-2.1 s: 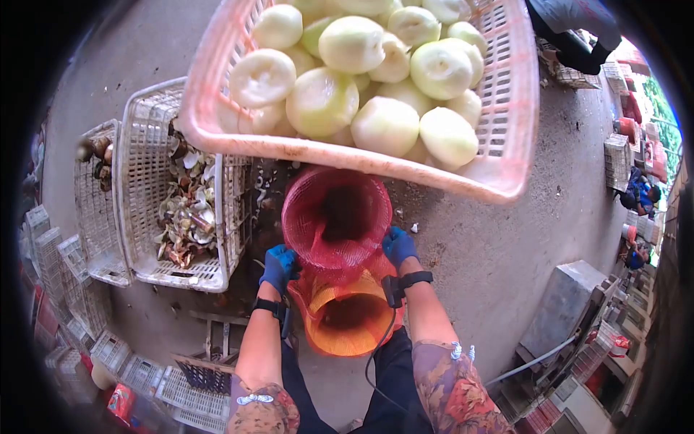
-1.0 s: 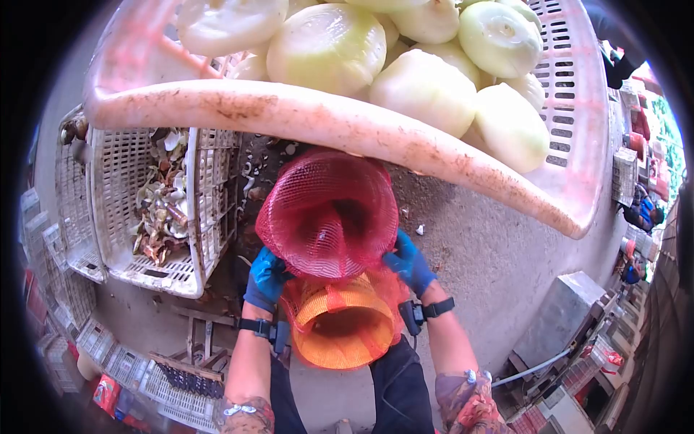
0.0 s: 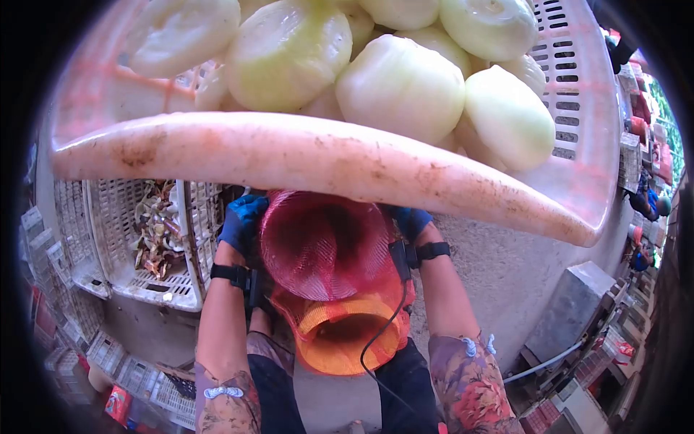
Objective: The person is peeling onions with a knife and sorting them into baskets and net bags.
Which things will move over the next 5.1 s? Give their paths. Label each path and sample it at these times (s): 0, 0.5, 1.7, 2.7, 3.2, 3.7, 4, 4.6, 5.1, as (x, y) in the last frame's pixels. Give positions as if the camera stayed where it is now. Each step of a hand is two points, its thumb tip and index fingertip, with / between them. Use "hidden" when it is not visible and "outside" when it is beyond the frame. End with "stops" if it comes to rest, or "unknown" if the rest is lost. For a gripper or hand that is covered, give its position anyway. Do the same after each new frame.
left hand: (269, 206)/(269, 190) (267, 214)/(269, 198) (258, 235)/(268, 227) (322, 272)/(326, 240) (340, 295)/(335, 268) (161, 406)/(164, 411) outside outside (112, 417)/(113, 410)
right hand: (377, 191)/(378, 182) (391, 216)/(391, 210) (412, 221)/(411, 206) (429, 236)/(431, 220) (426, 279)/(430, 252) outside outside outside outside

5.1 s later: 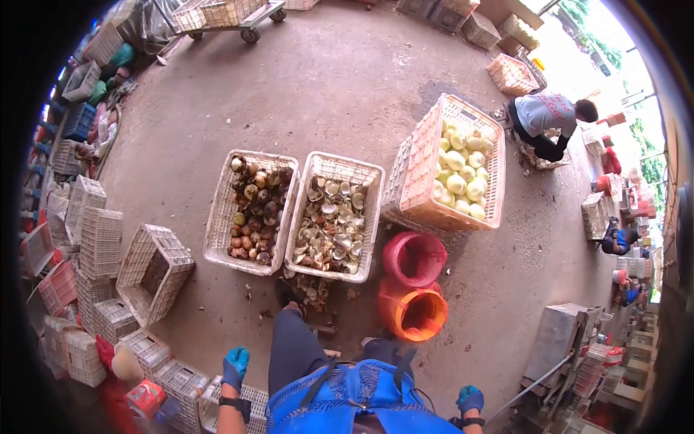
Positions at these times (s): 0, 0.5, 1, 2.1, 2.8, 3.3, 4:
curved knife with wooden handle: hidden hidden (342, 236) (378, 198) (369, 274) (374, 263) (360, 263)
left hand: (247, 352)/(246, 349) (196, 308)/(201, 306) (318, 273)/(316, 266) (322, 277)/(326, 269) (322, 277)/(322, 273) (277, 300)/(273, 289) (273, 259)/(274, 250)
right hand: (461, 389)/(461, 394) (387, 239)/(380, 237) (347, 246)/(349, 241) (368, 213)/(370, 205) (359, 275)/(356, 269) (359, 272)/(358, 266) (347, 272)/(350, 266)

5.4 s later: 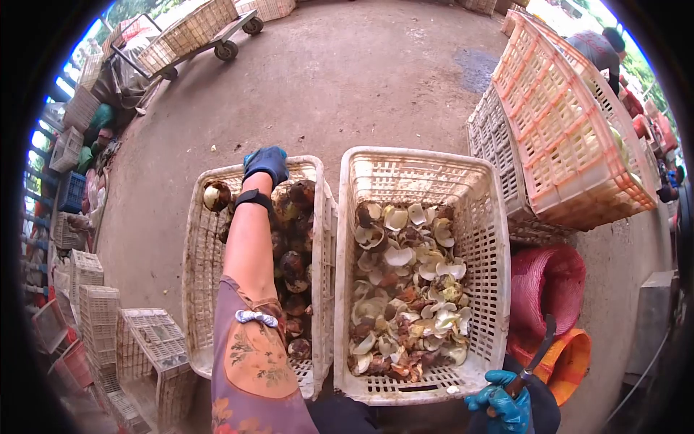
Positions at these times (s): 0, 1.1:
curved knife with wooden handle: (531, 367) (537, 381)
white basket of unpeeled onions: (260, 271) (242, 342)
left hand: (280, 171)/(281, 165) (233, 274)/(231, 265)
right hand: (494, 393)/(490, 375) (501, 417)/(494, 392)

